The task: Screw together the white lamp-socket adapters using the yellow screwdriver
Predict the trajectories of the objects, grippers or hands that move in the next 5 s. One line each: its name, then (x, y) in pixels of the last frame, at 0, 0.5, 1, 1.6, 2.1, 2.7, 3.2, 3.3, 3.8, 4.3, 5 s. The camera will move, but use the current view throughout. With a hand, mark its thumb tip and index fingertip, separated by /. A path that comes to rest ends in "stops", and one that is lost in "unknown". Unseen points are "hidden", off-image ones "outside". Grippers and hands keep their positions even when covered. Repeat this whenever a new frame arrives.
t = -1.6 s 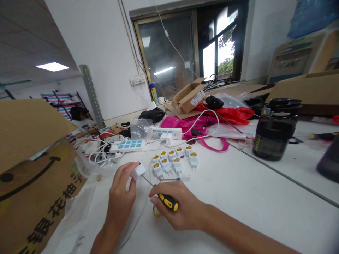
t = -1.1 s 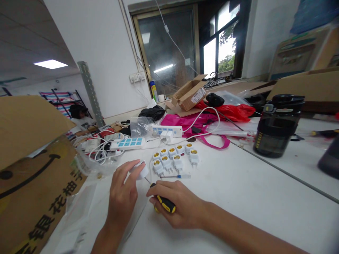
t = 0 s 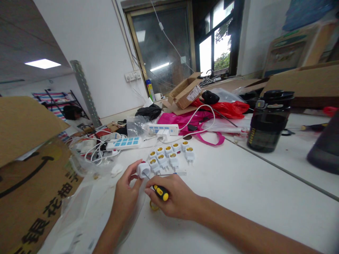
yellow and black screwdriver: (160, 192) (161, 189) (163, 182) (166, 175) (166, 173) (163, 199) (162, 194) (163, 192) (165, 185) (165, 183) (152, 197)
white socket adapter without gold ring: (144, 170) (146, 171) (146, 169) (146, 165) (141, 173) (123, 170) (121, 170) (116, 172) (114, 176) (128, 178) (121, 182)
gold threaded ring: (154, 206) (154, 206) (154, 206) (154, 206) (154, 206) (154, 206) (154, 206) (154, 206) (154, 206) (154, 206) (149, 201)
left hand: (143, 176)/(142, 162) (146, 176)/(144, 162) (141, 169)/(139, 160) (143, 168)/(139, 160) (136, 164)/(139, 160) (114, 162)/(120, 158) (106, 163)/(114, 159) (109, 171)/(115, 164) (108, 163)/(116, 165) (140, 165)/(141, 166) (119, 172)/(126, 167)
right hand: (148, 193)/(145, 192) (148, 191)/(145, 190) (148, 183)/(147, 185) (149, 172)/(150, 178) (152, 169)/(150, 177) (147, 200)/(143, 195) (149, 193)/(145, 192) (148, 192)/(146, 191) (152, 183)/(150, 183) (153, 180)/(151, 180) (154, 218)/(144, 194)

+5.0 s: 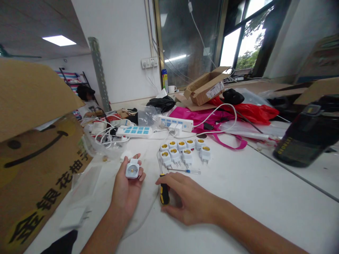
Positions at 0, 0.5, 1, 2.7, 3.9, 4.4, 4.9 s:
yellow and black screwdriver: (164, 190) (167, 184) (170, 186) (188, 167) (182, 166) (207, 144) (204, 148)
white socket adapter without gold ring: (132, 169) (136, 171) (151, 176) hidden (167, 164) (197, 135) (192, 141)
gold threaded ring: (165, 195) (161, 191) (158, 189) (181, 209) stops
long flat white box: hidden (102, 229) (102, 229) (102, 229) (102, 229) (102, 229) (107, 222)
left hand: (131, 158)/(138, 155) (134, 158)/(142, 156) (147, 164)/(157, 162) unknown
right hand: (165, 211)/(156, 186) (163, 199)/(161, 177) (161, 201)/(163, 180) (179, 163)/(178, 161) (168, 173)/(169, 157) (193, 140)/(199, 138) (190, 145)/(196, 142)

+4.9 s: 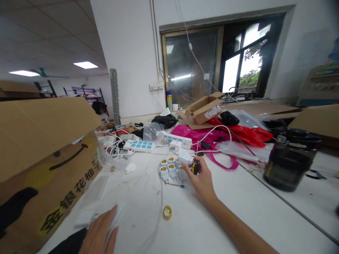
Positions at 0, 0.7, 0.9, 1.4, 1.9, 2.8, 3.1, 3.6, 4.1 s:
yellow and black screwdriver: (195, 166) (195, 167) (195, 166) (193, 169) (192, 170) (190, 170) (190, 170) (190, 169) (184, 174)
white socket adapter without gold ring: (186, 159) (185, 159) (185, 159) (183, 161) (182, 163) (181, 167) (181, 168) (181, 167) (174, 170)
long flat white box: (113, 220) (93, 208) (105, 206) (106, 228) (110, 220) stops
white cable: (157, 226) (157, 226) (157, 226) (157, 226) (157, 226) (157, 226) (153, 217) (148, 201) (155, 189)
left hand: (113, 225)/(116, 210) (100, 199)/(97, 190) (107, 207)/(103, 198) (99, 253)/(96, 237) outside (161, 233)/(163, 212) (150, 226)/(151, 208) (141, 209)/(143, 199) (152, 197)/(152, 202)
right hand: (183, 162)/(190, 160) (182, 164)/(189, 160) (182, 164)/(188, 160) (180, 167)/(188, 162) (179, 168)/(188, 164) (180, 170)/(185, 163) (179, 170)/(184, 163) (179, 170)/(184, 163) (175, 175)/(179, 167)

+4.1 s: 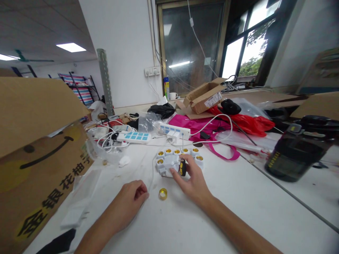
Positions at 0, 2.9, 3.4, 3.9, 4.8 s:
yellow and black screwdriver: (182, 167) (201, 199) (204, 194) (207, 189) (192, 170)
white socket adapter without gold ring: (172, 164) (186, 206) stops
white cable: (150, 186) (158, 199) stops
right hand: (173, 169)/(177, 160) (190, 222)/(189, 197) unknown

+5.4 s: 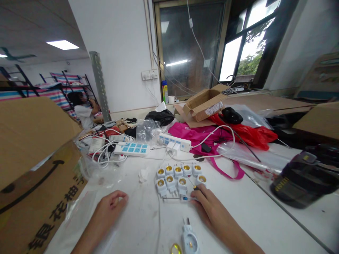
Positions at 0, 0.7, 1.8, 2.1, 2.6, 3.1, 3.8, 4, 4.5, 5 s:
yellow and black screwdriver: (197, 189) (210, 190) (195, 162) (202, 161) hidden hidden (206, 175) (210, 176) (221, 176) (213, 177)
white adapter with gold socket: (183, 186) (183, 186) (172, 183) (172, 179) (174, 187) (173, 190) (182, 184) stops
white adapter with gold socket: (202, 181) (202, 181) (202, 181) (202, 181) hidden hidden (200, 181) (200, 180) (207, 174) (200, 179)
white adapter with gold socket and red switch: (161, 174) (161, 174) (161, 174) (161, 174) (161, 174) (161, 174) (160, 173) (160, 173) (158, 167) (156, 166)
white adapter with gold socket and red switch: (187, 170) (187, 170) (188, 168) (189, 166) (183, 181) (183, 184) (186, 169) stops
left hand: (129, 196)/(126, 201) (163, 191)/(161, 183) (170, 190)/(168, 180) (170, 183)/(167, 176) (172, 190)/(170, 182) (170, 191)/(168, 184) (159, 172)/(159, 165) (160, 177)/(161, 168) (162, 171)/(160, 165) (160, 169)/(157, 163)
right hand: (194, 199)/(189, 198) (207, 203)/(204, 203) (188, 170)/(188, 170) (193, 166)/(191, 168) (189, 180)/(182, 184) (188, 182)/(182, 185) (205, 183)/(199, 185) (208, 184)/(199, 180) (217, 184)/(207, 176) (211, 185)/(201, 181)

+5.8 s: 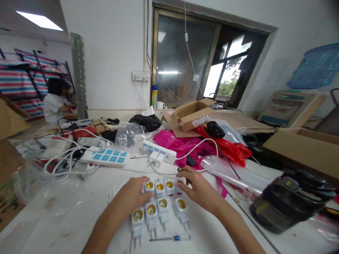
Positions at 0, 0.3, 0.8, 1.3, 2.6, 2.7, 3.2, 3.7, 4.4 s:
yellow and black screwdriver: (181, 171) (178, 177) (175, 178) (175, 176) (181, 174) (183, 173) (186, 173) (177, 179) (181, 176)
white adapter with gold socket and red switch: (160, 189) (160, 189) (160, 189) (162, 189) (161, 190) (161, 189) (159, 182) (161, 189) (162, 189)
white adapter with gold socket and red switch: (170, 187) (170, 187) (170, 188) (172, 187) (176, 186) (177, 184) (179, 182) (172, 190) (172, 189)
white adapter with gold socket and red switch: (181, 183) (179, 189) hidden hidden (190, 190) (190, 190) (190, 190) (190, 190) (184, 189)
left hand: (150, 195)/(150, 187) (146, 193)/(150, 184) (149, 194)/(149, 184) (158, 187)/(152, 194) (157, 186)/(152, 187) (157, 185)/(152, 187) (156, 179)/(151, 184) (158, 184)/(151, 183) (150, 183)/(148, 177)
right hand: (179, 185)/(174, 182) (174, 184)/(174, 179) (172, 184)/(172, 181) (177, 183)/(174, 180) (181, 182)/(178, 180) (182, 181)/(179, 179) (184, 181)/(181, 180) (178, 187)/(175, 184) (182, 182)/(176, 179)

